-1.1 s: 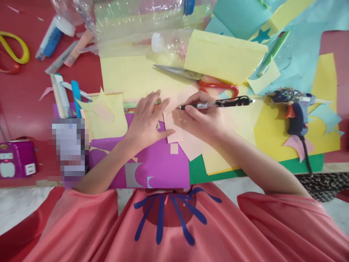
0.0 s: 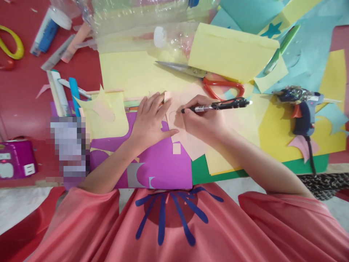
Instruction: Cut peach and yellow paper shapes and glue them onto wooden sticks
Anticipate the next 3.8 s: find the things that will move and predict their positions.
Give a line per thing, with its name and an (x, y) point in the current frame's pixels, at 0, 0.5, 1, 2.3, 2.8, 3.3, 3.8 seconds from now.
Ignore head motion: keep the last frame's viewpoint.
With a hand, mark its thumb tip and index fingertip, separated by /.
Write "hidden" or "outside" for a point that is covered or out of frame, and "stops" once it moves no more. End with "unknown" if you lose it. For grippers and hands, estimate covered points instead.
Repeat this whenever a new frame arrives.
black and silver pen: (216, 106) (220, 105) (207, 114) (214, 110) (217, 109) (223, 107) (212, 120)
right hand: (178, 111)/(178, 112) (177, 114)/(183, 116) (167, 123)/(169, 124) (176, 119)/(181, 121) (176, 118)/(183, 120) (184, 104)/(181, 105) (171, 119)/(173, 119)

